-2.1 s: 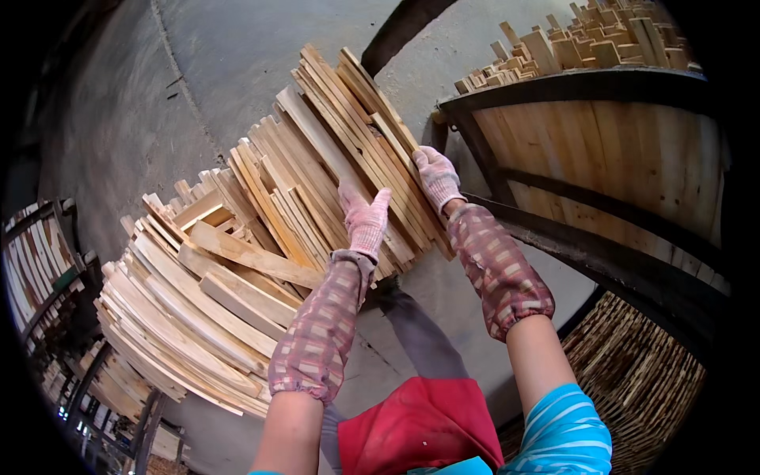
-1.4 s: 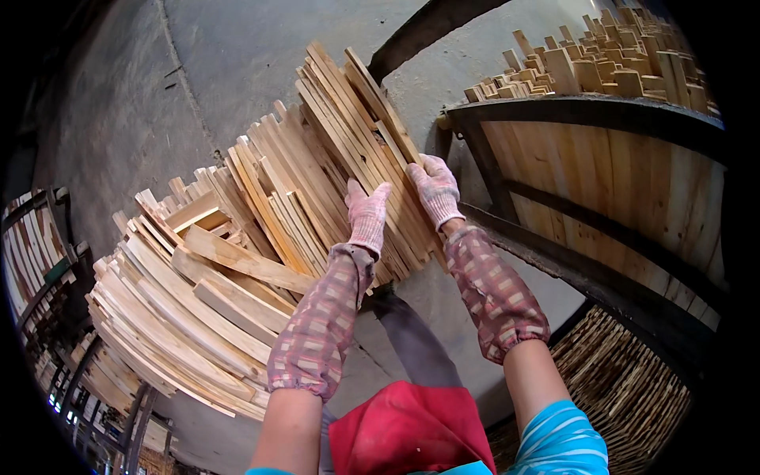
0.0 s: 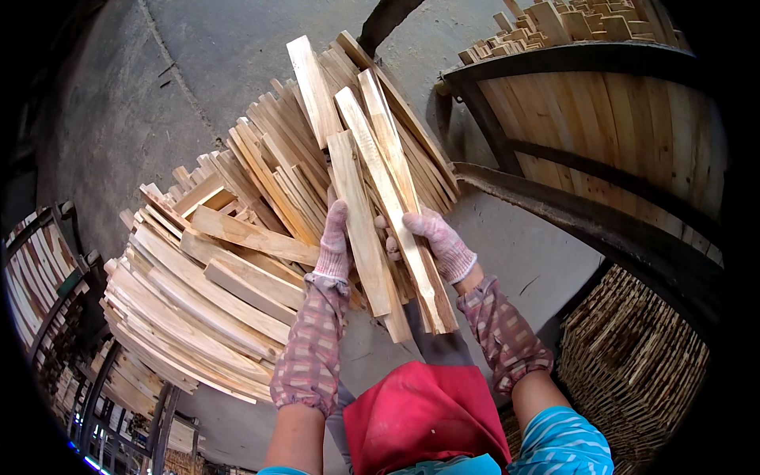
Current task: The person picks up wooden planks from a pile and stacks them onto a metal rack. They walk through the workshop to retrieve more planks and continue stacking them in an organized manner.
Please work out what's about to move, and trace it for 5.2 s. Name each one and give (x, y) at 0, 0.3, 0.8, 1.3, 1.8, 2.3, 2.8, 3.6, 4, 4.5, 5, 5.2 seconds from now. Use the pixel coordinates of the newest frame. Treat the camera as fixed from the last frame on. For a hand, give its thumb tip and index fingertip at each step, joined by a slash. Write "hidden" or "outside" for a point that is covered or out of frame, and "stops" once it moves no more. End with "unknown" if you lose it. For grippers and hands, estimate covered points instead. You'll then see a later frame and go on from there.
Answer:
bunch of wooden planks: (374, 202) (378, 198) (371, 187) (375, 169) (378, 147) (382, 124) (405, 114) (405, 114) (405, 114) hidden hidden hidden
single pale wooden plank: (252, 291) (252, 291) (252, 291) (252, 291) (252, 291) (252, 291) (252, 291) (185, 335) (199, 398) (252, 460) outside outside
left hand: (336, 203)/(355, 185) (337, 204)/(355, 186) (356, 193)/(354, 173) (377, 188)/(342, 176) (410, 183)/(344, 179) (420, 179)/(393, 156) (441, 237)/(425, 214) (256, 367)/(236, 371) (255, 431)/(237, 427) (367, 453)/(374, 446) outside outside/(288, 474)
right hand: (405, 218)/(386, 220) (418, 218)/(402, 211) (394, 200)/(396, 180) (394, 162)/(404, 172) (391, 146)/(405, 121) (417, 110)/(419, 112) (437, 157)/(449, 138) (262, 377)/(261, 358) (249, 419)/(250, 405) (230, 437)/(233, 432) outside outside

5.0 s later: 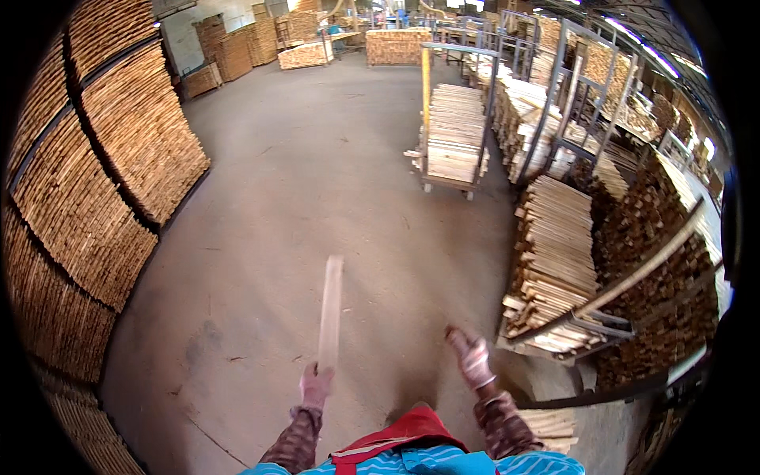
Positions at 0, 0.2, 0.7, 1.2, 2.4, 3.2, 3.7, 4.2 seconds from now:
single pale wooden plank: (330, 315) (347, 269) (294, 204) (265, 165) (294, 96) (293, 100) (303, 84) (296, 79)
left hand: (331, 369)/(323, 365) (330, 321)/(324, 318) (282, 302)/(284, 311) (276, 187)/(278, 192) (299, 104)/(300, 108) (301, 101)/(299, 103) (305, 84)/(304, 88) (300, 78)/(301, 79)
right hand: (450, 339)/(450, 331) (460, 186)/(461, 158) (367, 50)/(375, 22) (349, 31)/(352, 16) (330, 26)/(330, 20) (345, 91)/(348, 95) (345, 86)/(347, 86) (328, 75)/(329, 76)

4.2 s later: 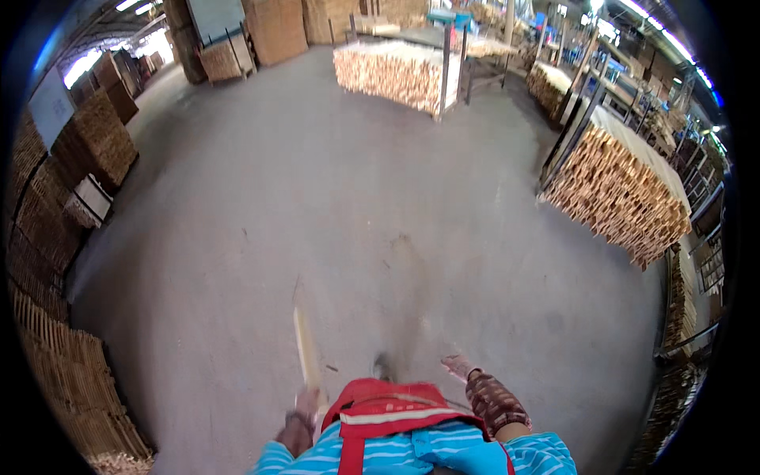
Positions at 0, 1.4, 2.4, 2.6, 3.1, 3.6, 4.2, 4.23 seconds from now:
single pale wooden plank: (306, 354) (390, 93) (357, 49) (360, 49) (367, 59) hidden hidden hidden
left hand: (316, 386)/(322, 390) (389, 105)/(391, 109) (356, 56)/(355, 60) (354, 55)/(353, 57) (359, 62)/(357, 65) (365, 62)/(364, 63) (425, 71)/(426, 73) (428, 73)/(428, 75)
right hand: (440, 358)/(442, 361) (485, 195)/(484, 199) (446, 113)/(446, 113) (441, 111)/(443, 114) (425, 91)/(424, 95) (418, 86)/(418, 89) (427, 122)/(426, 126) (429, 126)/(428, 129)

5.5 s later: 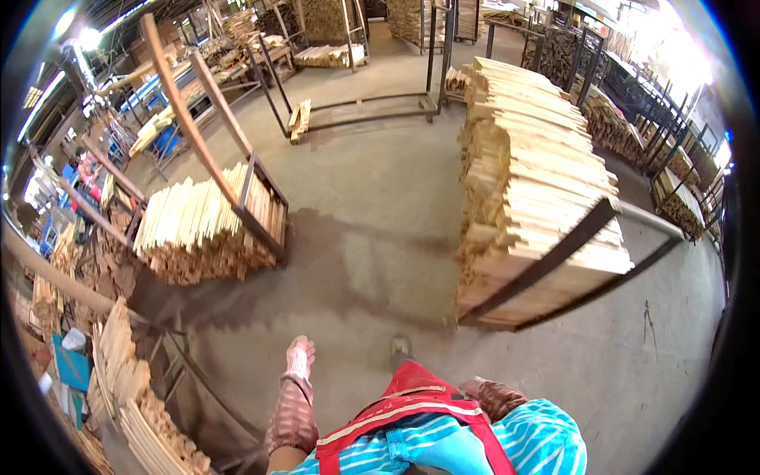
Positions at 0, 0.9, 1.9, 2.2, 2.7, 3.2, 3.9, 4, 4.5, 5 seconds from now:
left hand: (303, 339)/(308, 342) (280, 210)/(283, 214) (269, 150)/(269, 151) (246, 111)/(247, 111) (224, 148)/(225, 147) (196, 141)/(196, 142) (192, 128)/(196, 130) (191, 125)/(194, 126) (180, 108)/(174, 115) (181, 109)/(173, 116)
right hand: (464, 383)/(466, 386) (396, 237)/(399, 238) (309, 118)/(310, 121) (325, 113)/(329, 114) (289, 120)/(292, 120) (251, 115)/(252, 115) (233, 100)/(234, 101) (226, 100)/(228, 101) (203, 102)/(205, 103) (186, 110)/(189, 113)

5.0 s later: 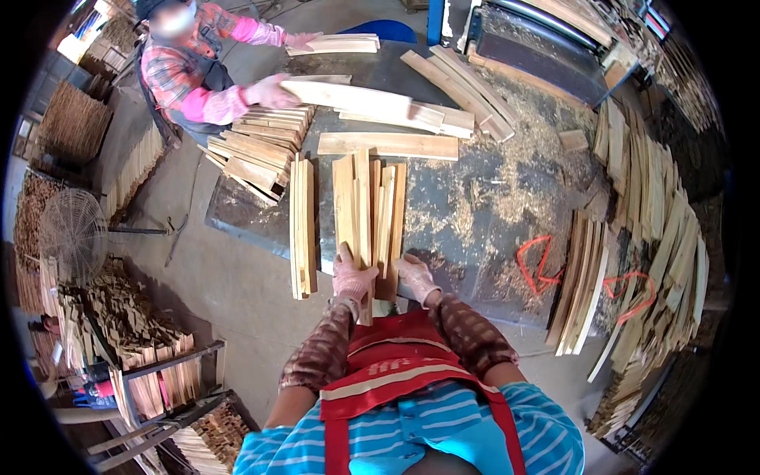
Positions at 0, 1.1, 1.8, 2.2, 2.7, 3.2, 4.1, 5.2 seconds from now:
bundle of narrow wooden slats: (369, 226) (360, 222) (407, 229) (404, 226) (402, 239) (399, 240) (392, 241) (399, 242)
wide brownish wooden planks: hidden hidden (345, 230) (344, 223) (355, 235) (383, 241) stops
few pale wooden planks: hidden hidden hidden hidden (418, 238) (418, 238) (435, 238) (428, 234)
left hand: (374, 271)/(338, 245) (341, 264)/(330, 263) (402, 271)/(396, 268) (373, 259)/(355, 242) (373, 273)/(351, 244) (389, 255)/(372, 247) (391, 261)/(361, 246) (363, 254)/(364, 252)
right hand: (394, 260)/(399, 258) (367, 246)/(376, 246) (408, 257)/(431, 250) (390, 261)/(432, 233) (415, 260)/(427, 246) (411, 258)/(422, 246) (435, 253)/(435, 251) (431, 257)/(437, 250)

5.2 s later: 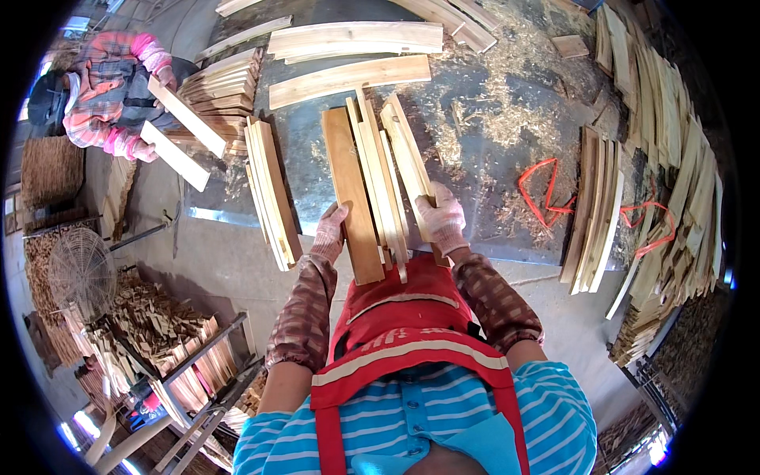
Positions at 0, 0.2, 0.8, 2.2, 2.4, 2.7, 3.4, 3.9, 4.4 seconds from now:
bundle of narrow wooden slats: (382, 184) (383, 185) (386, 180) (386, 180) (386, 180) (386, 180) (374, 184) (361, 185) (327, 185)
small stack of wooden slats: (273, 194) (273, 194) (273, 194) (273, 194) (273, 194) (267, 189) (343, 184) (333, 189) (299, 188)
wide brownish wooden planks: (351, 194) (349, 195) (326, 213) (216, 181) (219, 207) (219, 207) hidden hidden hidden
few pale wooden planks: (412, 172) (408, 173) (403, 179) (403, 179) (403, 179) (403, 179) (401, 177) (390, 180) (356, 182)
left hand: (346, 205)/(348, 199) (340, 203)/(342, 199) (304, 225)/(331, 198) (333, 247)/(326, 243) (333, 261)/(333, 260) (294, 222)/(261, 216) (358, 220)/(334, 216) (357, 216)/(333, 219) (324, 216)/(304, 228)
right hand: (421, 197)/(427, 187) (412, 200)/(421, 188) (339, 253)/(362, 209) (439, 204)/(442, 194) (452, 202)/(455, 194) (439, 192)/(442, 186) (416, 193)/(423, 187) (387, 203)/(416, 184) (347, 218)/(379, 196)

